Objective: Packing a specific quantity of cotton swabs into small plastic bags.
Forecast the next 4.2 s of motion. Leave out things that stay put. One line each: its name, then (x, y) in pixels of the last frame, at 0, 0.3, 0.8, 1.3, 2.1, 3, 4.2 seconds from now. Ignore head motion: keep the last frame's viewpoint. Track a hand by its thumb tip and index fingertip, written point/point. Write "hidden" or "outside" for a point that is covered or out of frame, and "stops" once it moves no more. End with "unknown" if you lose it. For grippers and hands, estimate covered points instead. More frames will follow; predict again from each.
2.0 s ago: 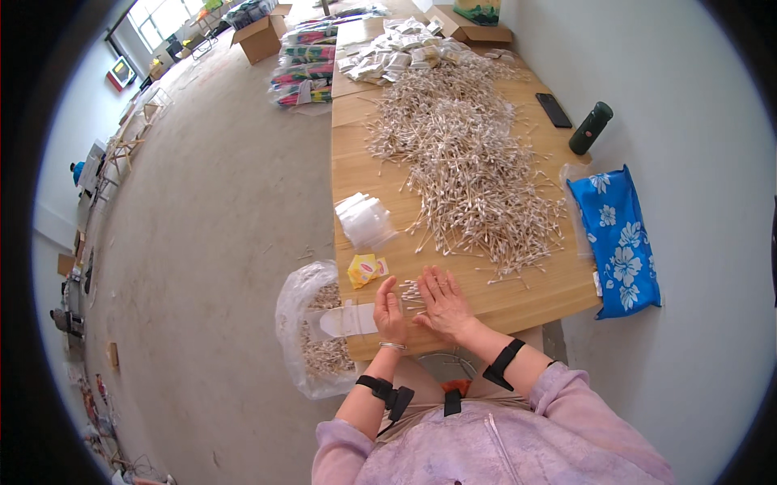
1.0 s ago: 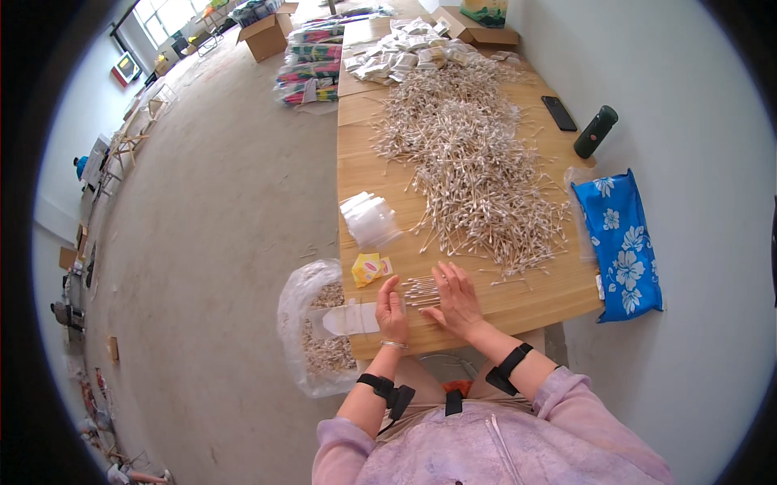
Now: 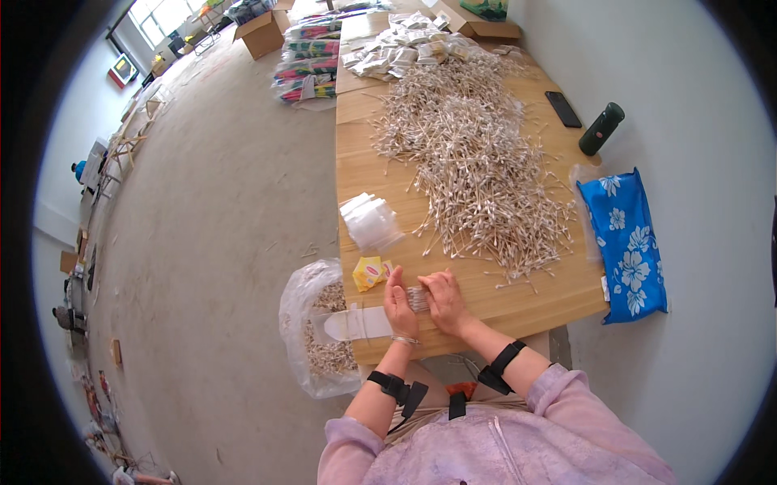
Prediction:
left hand: (392, 284)/(395, 269) (393, 289)/(397, 272) (390, 290)/(396, 273) (392, 289)/(400, 271) (388, 290)/(394, 272) (392, 289)/(400, 273) (435, 341)/(424, 315)
right hand: (429, 295)/(421, 277) (450, 282)/(449, 263) (452, 283)/(451, 263) (418, 327)/(426, 284) (436, 285)/(438, 262) (433, 290)/(437, 263) (422, 329)/(430, 283)

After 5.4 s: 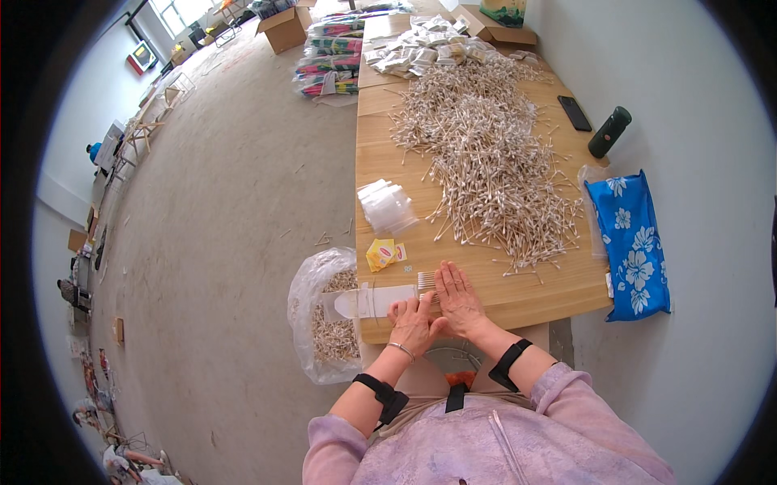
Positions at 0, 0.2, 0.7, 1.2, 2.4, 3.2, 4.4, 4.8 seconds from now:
bunch of cotton swabs: (427, 285) (428, 287) (430, 287) (430, 288) (429, 292) (423, 298) (388, 303) (379, 304)
left hand: (444, 320)/(431, 288) (442, 315)/(429, 283) (443, 311)/(427, 281) (442, 308)/(427, 281) (425, 286)/(419, 275) (416, 283)/(415, 271) (382, 292)/(379, 276) (359, 319)/(357, 287)
right hand: (432, 313)/(440, 270) (435, 314)/(440, 272) (436, 312)/(440, 271) (435, 310)/(440, 270) (425, 318)/(439, 271) (421, 322)/(435, 280) (388, 324)/(398, 287) (382, 326)/(392, 285)

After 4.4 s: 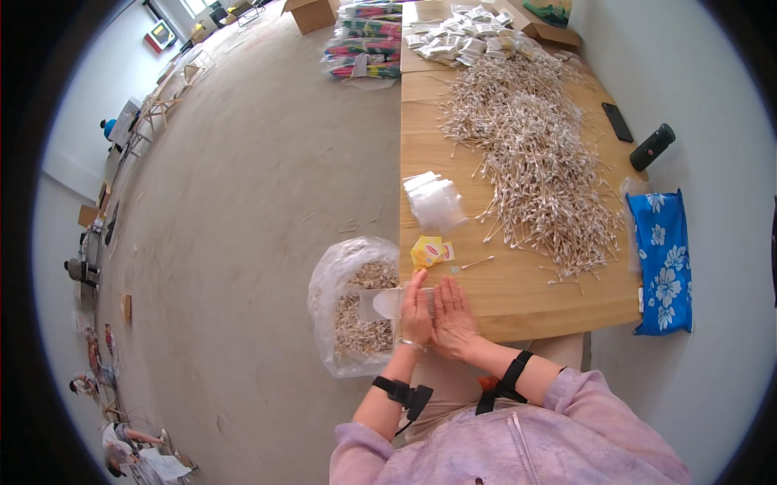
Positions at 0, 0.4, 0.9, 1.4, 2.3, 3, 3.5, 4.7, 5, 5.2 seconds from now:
bunch of cotton swabs: (429, 302) (417, 302) (405, 303) (394, 305) (406, 302) (405, 302) (400, 303) stops
small clear plastic bag: (380, 304) (404, 301) (401, 302) (390, 304) (405, 302) (403, 302) (400, 303) stops
yellow label card: hidden hidden hidden hidden (433, 249) (418, 294) (398, 301) stops
bunch of cotton swabs: hidden hidden hidden hidden hidden hidden hidden hidden (540, 264) (510, 268)
left hand: (425, 290)/(421, 273) (395, 316)/(396, 283) (399, 319)/(401, 285) (382, 296)/(375, 285) (395, 287)/(397, 297) (395, 288)/(396, 297) (394, 286)/(394, 299) (484, 297)/(484, 294) (491, 304)/(490, 303) (496, 304)/(495, 301)
right hand: (426, 323)/(439, 285) (419, 325)/(434, 283) (404, 328)/(418, 287) (389, 330)/(409, 286) (436, 257)/(445, 243) (428, 285)/(436, 288) (410, 295)/(417, 300) (534, 282)/(541, 273) (544, 272)/(559, 255) (512, 283)/(520, 263)

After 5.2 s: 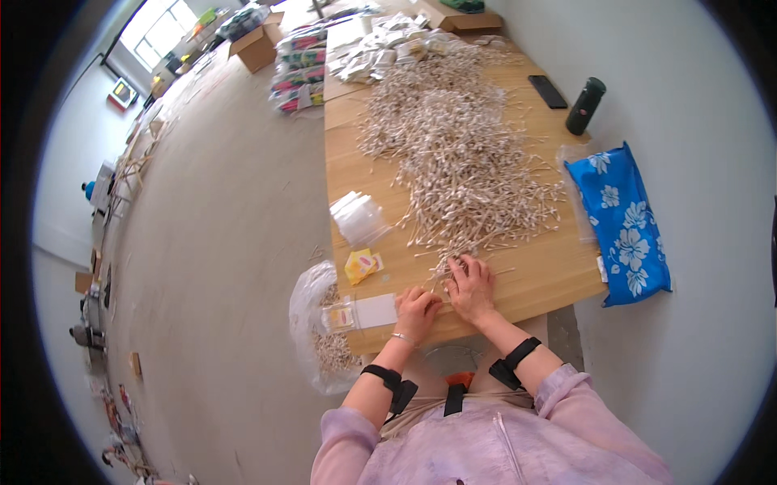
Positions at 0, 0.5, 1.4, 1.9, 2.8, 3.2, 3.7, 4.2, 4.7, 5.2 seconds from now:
bunch of cotton swabs: (447, 267) (447, 263) (453, 262) (451, 274) (434, 289) (446, 287) (439, 290) (445, 287) (450, 285) (434, 288)
left hand: (439, 304)/(437, 302) (440, 304)/(437, 302) (436, 275)/(430, 261) (433, 294)/(429, 285) (435, 299)/(433, 290) (443, 298)/(440, 282) (442, 298)/(435, 277) (444, 297)/(436, 280) (445, 297)/(440, 281) (440, 296)/(424, 273)
right hand: (451, 281)/(455, 259) (481, 257)/(476, 241) (474, 270)/(472, 255) (473, 275)/(470, 257) (452, 283)/(445, 275) (508, 268)/(504, 255) (448, 285)/(443, 279) (482, 275)/(478, 263) (483, 281)/(484, 277) (453, 281)/(447, 275)

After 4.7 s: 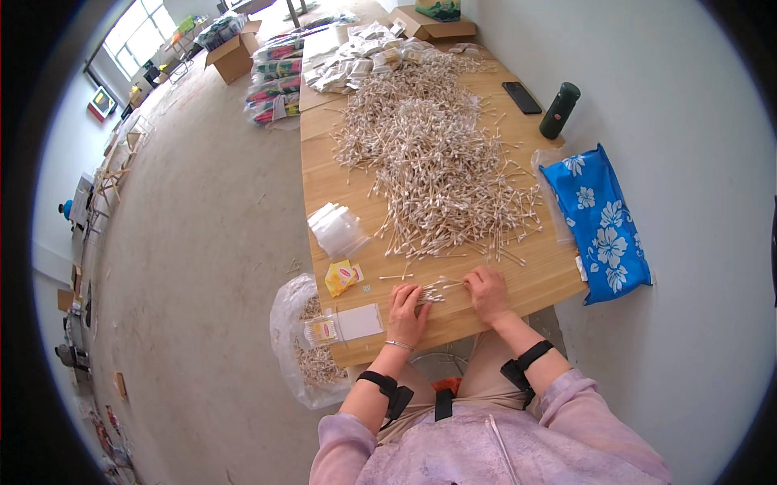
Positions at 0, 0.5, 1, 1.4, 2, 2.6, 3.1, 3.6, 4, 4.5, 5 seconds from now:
bunch of cotton swabs: (431, 292) (415, 296) (410, 297) (412, 306) (409, 306) (419, 300) (416, 302) stops
left hand: (427, 305)/(421, 289) (422, 304)/(405, 282) (397, 302)/(390, 282) (396, 280)/(396, 273) (382, 294)/(381, 280) (391, 298)/(388, 282) (380, 297)/(379, 280) (376, 294)/(379, 279) stops
right hand: (464, 287)/(464, 283) (434, 288)/(428, 283) (413, 314)/(422, 274) (413, 324)/(423, 279) (410, 329)/(416, 285) (441, 299)/(449, 268) (433, 292)/(442, 262) (418, 298)/(420, 294) (418, 300)/(420, 297) (421, 291)/(422, 292) (424, 289)/(421, 287)

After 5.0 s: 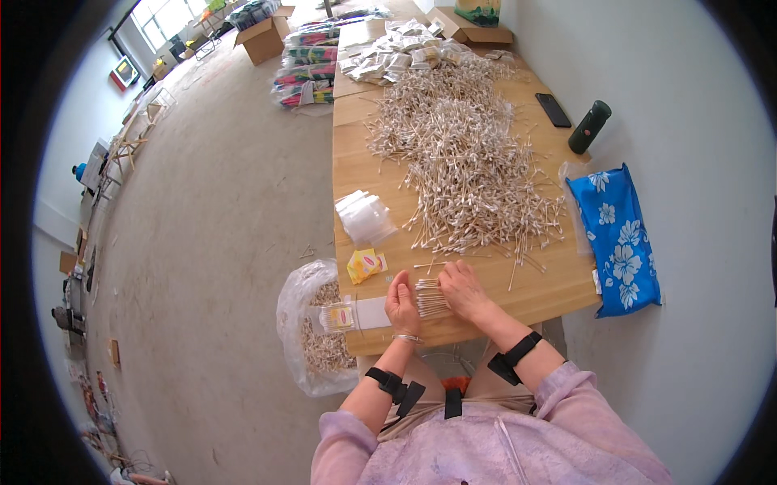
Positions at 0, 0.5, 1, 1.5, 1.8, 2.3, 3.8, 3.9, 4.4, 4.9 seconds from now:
left hand: (400, 282)/(403, 271) (416, 280)/(416, 280) (404, 286)/(409, 295) (390, 290)/(387, 288) (401, 290)/(398, 284) (414, 282)/(415, 279) (433, 289)/(433, 287) (432, 289)/(432, 288) (402, 286)/(400, 286) (429, 304)/(428, 286)
right hand: (445, 286)/(443, 284) (435, 291)/(437, 286) (441, 291)/(440, 297) (441, 288)/(443, 287) (442, 287)/(444, 285) (442, 290)/(446, 287) (436, 295)/(435, 300) (437, 296)/(436, 301) (440, 290)/(441, 286) (449, 284)/(445, 281)

